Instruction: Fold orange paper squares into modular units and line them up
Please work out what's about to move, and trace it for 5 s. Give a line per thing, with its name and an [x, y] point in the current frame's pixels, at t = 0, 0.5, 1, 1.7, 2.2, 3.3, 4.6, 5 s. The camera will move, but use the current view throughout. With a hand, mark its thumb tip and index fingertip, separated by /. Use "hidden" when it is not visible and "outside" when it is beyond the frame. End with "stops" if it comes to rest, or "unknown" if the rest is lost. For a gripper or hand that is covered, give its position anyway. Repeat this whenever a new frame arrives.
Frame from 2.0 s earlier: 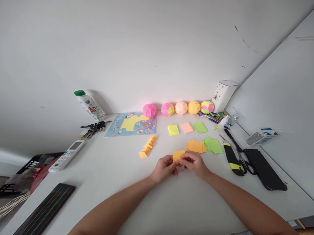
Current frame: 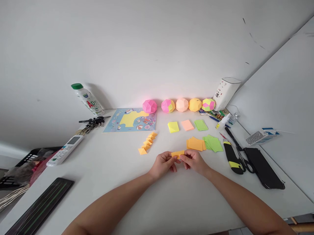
right hand: [181, 156]/[184, 161] [181, 155]/[184, 161] [181, 157]/[185, 162] [184, 161]/[184, 161] [180, 162]/[181, 164] [182, 162]/[180, 161] [183, 160]/[185, 157] [180, 159]/[179, 156]

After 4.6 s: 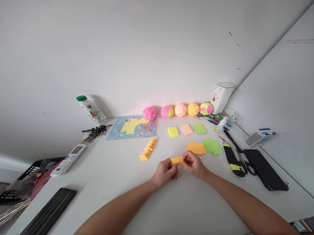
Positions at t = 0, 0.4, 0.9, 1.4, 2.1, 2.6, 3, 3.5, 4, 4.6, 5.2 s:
left hand: [179, 163]/[175, 169] [179, 164]/[176, 168] [177, 163]/[175, 167] [177, 163]/[176, 167] [174, 158]/[174, 164] [178, 161]/[175, 161] [178, 164]/[177, 159] [178, 167]/[177, 168] [179, 164]/[178, 171] [179, 162]/[177, 156] [175, 158]/[173, 164]
right hand: [183, 164]/[185, 161] [181, 164]/[179, 161] [182, 160]/[181, 157] [182, 162]/[180, 158] [180, 164]/[180, 164] [183, 159]/[181, 160] [184, 158]/[182, 159] [185, 158]/[181, 160] [183, 160]/[180, 158] [181, 164]/[178, 153] [184, 164]/[178, 163]

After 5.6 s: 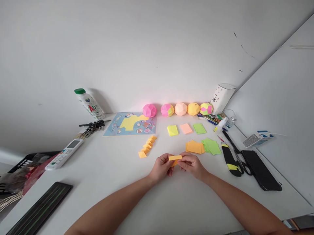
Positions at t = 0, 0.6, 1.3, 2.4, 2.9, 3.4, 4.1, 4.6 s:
right hand: [180, 163]/[177, 164] [180, 160]/[180, 163] [181, 158]/[181, 160] [181, 157]/[181, 159] [181, 157]/[181, 159] [181, 157]/[180, 157] [181, 157]/[180, 157] [182, 157]/[181, 154]

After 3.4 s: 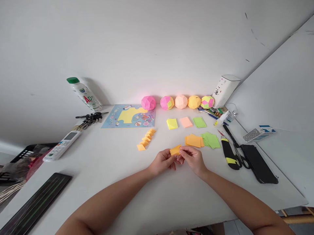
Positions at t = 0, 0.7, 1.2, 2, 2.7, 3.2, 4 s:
left hand: [178, 155]/[176, 159] [178, 154]/[176, 159] [177, 154]/[174, 159] [176, 154]/[174, 158] [176, 158]/[173, 159] [176, 156]/[173, 158] [173, 150]/[169, 154]
right hand: [180, 151]/[179, 150] [181, 151]/[180, 150] [181, 151]/[181, 148] [179, 153]/[179, 158] [179, 156]/[179, 157] [179, 155]/[179, 157] [187, 158]/[180, 157]

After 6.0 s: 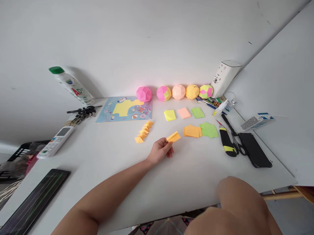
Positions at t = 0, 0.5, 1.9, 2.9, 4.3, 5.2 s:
orange paper square: [174, 137] [175, 138] [179, 143] [179, 143] [176, 141] [176, 144]
left hand: [174, 142]/[170, 146] [175, 143]/[171, 147] [180, 147]/[177, 150] [178, 147]/[176, 150] [175, 144]/[171, 146] [175, 144]/[170, 142]

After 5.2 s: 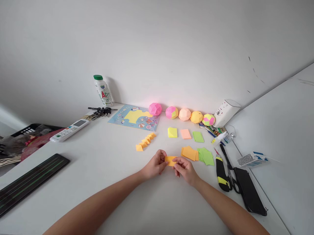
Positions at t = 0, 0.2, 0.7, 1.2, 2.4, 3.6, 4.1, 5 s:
orange paper square: [171, 161] [171, 160] [172, 162] [168, 166] [169, 167] [168, 166] [170, 171] [170, 170]
left hand: [169, 161]/[165, 157] [168, 160]/[164, 158] [168, 160]/[172, 159] [167, 158]/[171, 165] [169, 167]/[174, 160] [170, 170]/[173, 162] [173, 178]/[173, 158] [165, 173]/[171, 168]
right hand: [174, 164]/[173, 162] [173, 169]/[170, 161] [174, 165]/[172, 163] [171, 164]/[171, 169] [173, 165]/[173, 168] [174, 164]/[173, 164] [172, 167]/[172, 168] [175, 169]/[173, 171]

